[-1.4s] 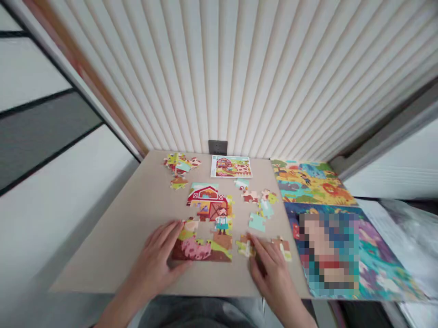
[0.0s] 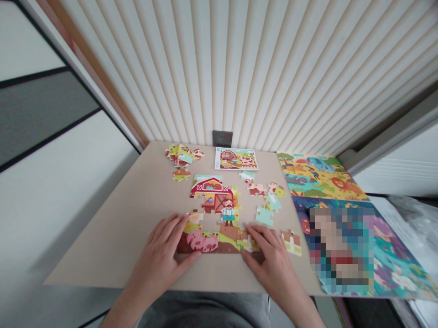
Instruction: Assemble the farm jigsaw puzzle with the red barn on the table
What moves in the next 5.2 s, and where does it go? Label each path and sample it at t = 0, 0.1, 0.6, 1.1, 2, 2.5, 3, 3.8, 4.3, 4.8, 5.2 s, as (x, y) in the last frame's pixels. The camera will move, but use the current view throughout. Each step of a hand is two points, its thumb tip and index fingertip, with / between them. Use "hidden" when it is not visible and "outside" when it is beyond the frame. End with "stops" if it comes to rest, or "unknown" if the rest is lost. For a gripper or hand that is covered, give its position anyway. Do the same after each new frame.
left hand: (195, 249)/(188, 216) (195, 248)/(188, 216) (195, 248)/(189, 216) (195, 249)/(188, 216) (195, 249)/(188, 216) (195, 250)/(187, 216) (195, 251)/(187, 216) (195, 250)/(187, 216) (194, 249)/(188, 216) (195, 249)/(188, 216) (181, 249)/(179, 214)
right hand: (248, 249)/(246, 227) (249, 249)/(246, 226) (248, 250)/(246, 226) (244, 249)/(244, 228) (249, 242)/(250, 227) (312, 220)/(328, 203) (314, 225)/(329, 204) (314, 224)/(325, 206) (314, 225)/(325, 207) (308, 226)/(318, 208) (261, 253)/(249, 244)

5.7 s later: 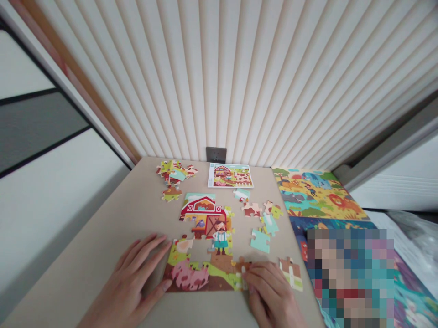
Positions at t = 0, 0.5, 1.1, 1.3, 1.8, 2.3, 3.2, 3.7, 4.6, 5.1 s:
brown puzzle piece with white fence rails: (292, 274) (292, 274) (292, 274) (292, 274) (292, 274) (292, 274) (292, 274) (292, 274) (281, 284) (266, 277)
right hand: (255, 285)/(242, 279) (257, 287)/(242, 277) (257, 288)/(243, 279) (260, 293)/(247, 281) (258, 281)/(247, 270) (267, 268)/(262, 258) (249, 286)/(247, 264) (261, 309)/(251, 294) (280, 297)/(276, 272) (269, 288)/(264, 261)

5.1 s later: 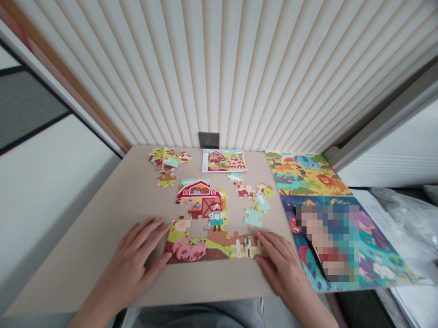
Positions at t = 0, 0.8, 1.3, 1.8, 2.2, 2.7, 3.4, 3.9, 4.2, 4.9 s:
brown puzzle piece with white fence rails: (257, 246) (254, 245) (253, 246) (267, 242) (272, 242) stops
brown and green dirt path puzzle piece: (167, 179) (167, 179) (167, 179) (167, 179) (167, 179) (167, 179) (165, 196) (188, 218) (197, 226) (198, 229)
left hand: (165, 252)/(169, 225) (165, 252)/(170, 226) (166, 251)/(171, 226) (167, 251)/(172, 226) (158, 249)/(165, 224) (169, 185)/(164, 173) (163, 205)/(161, 188) (183, 230)/(186, 210) (190, 238)/(194, 218) (179, 229)/(184, 217)
right hand: (261, 256)/(256, 234) (254, 256)/(252, 235) (254, 255)/(251, 230) (264, 251)/(267, 228) (269, 251)/(273, 228) (269, 255)/(270, 233) (268, 255)/(269, 234) (268, 255)/(269, 234) (268, 255)/(268, 234) (264, 260)/(260, 244)

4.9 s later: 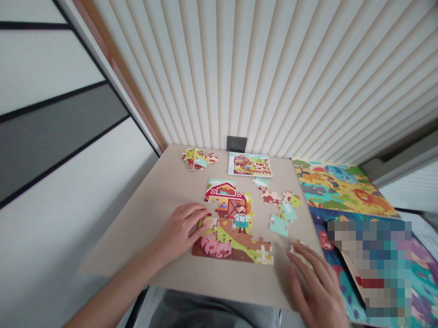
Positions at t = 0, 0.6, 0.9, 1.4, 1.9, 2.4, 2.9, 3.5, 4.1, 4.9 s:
left hand: (207, 225)/(211, 214) (201, 229)/(209, 221) (202, 231)/(213, 221) (207, 239)/(217, 230) (209, 240)/(221, 226) (217, 241)/(231, 226) (214, 241)/(231, 230) stops
right hand: (291, 271)/(287, 254) (223, 260)/(221, 244) (221, 259)/(220, 243) (221, 259)/(221, 240) (221, 259)/(221, 240) (233, 267)/(229, 249) (275, 267)/(268, 253) (271, 268)/(264, 253) stops

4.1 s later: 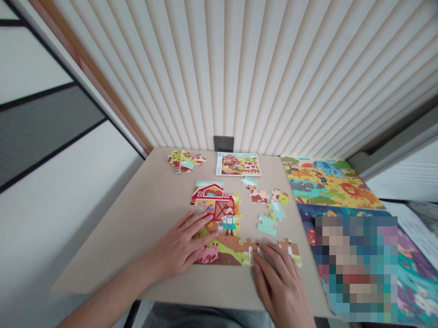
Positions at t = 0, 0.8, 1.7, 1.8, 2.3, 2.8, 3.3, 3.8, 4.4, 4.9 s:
left hand: (201, 246)/(220, 234) (200, 245)/(220, 234) (185, 225)/(196, 206) (186, 224)/(196, 206) (185, 224)/(196, 206) (187, 224)/(194, 206) (182, 223)/(194, 206) stops
right hand: (260, 270)/(253, 256) (259, 270)/(251, 255) (259, 269)/(252, 254) (259, 269)/(251, 254) (258, 269)/(251, 254) (259, 268)/(252, 254) (258, 268)/(251, 253) (263, 250)/(257, 238) (276, 203)/(275, 195) (285, 203)/(280, 194)

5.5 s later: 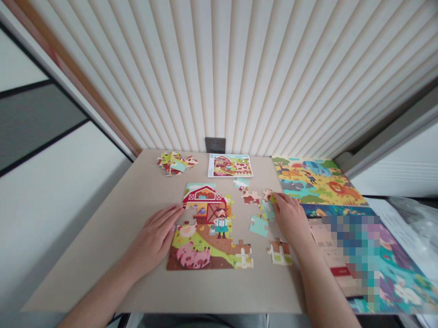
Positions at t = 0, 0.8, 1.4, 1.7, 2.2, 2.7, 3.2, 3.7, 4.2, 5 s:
right hand: (276, 203)/(272, 195) (312, 232)/(323, 210) (312, 232)/(324, 212) (312, 232)/(329, 213) (250, 205)/(250, 194) (250, 204)/(251, 197) (249, 205)/(252, 198) (249, 205)/(252, 199) (248, 204)/(252, 198) (244, 207)/(246, 198)

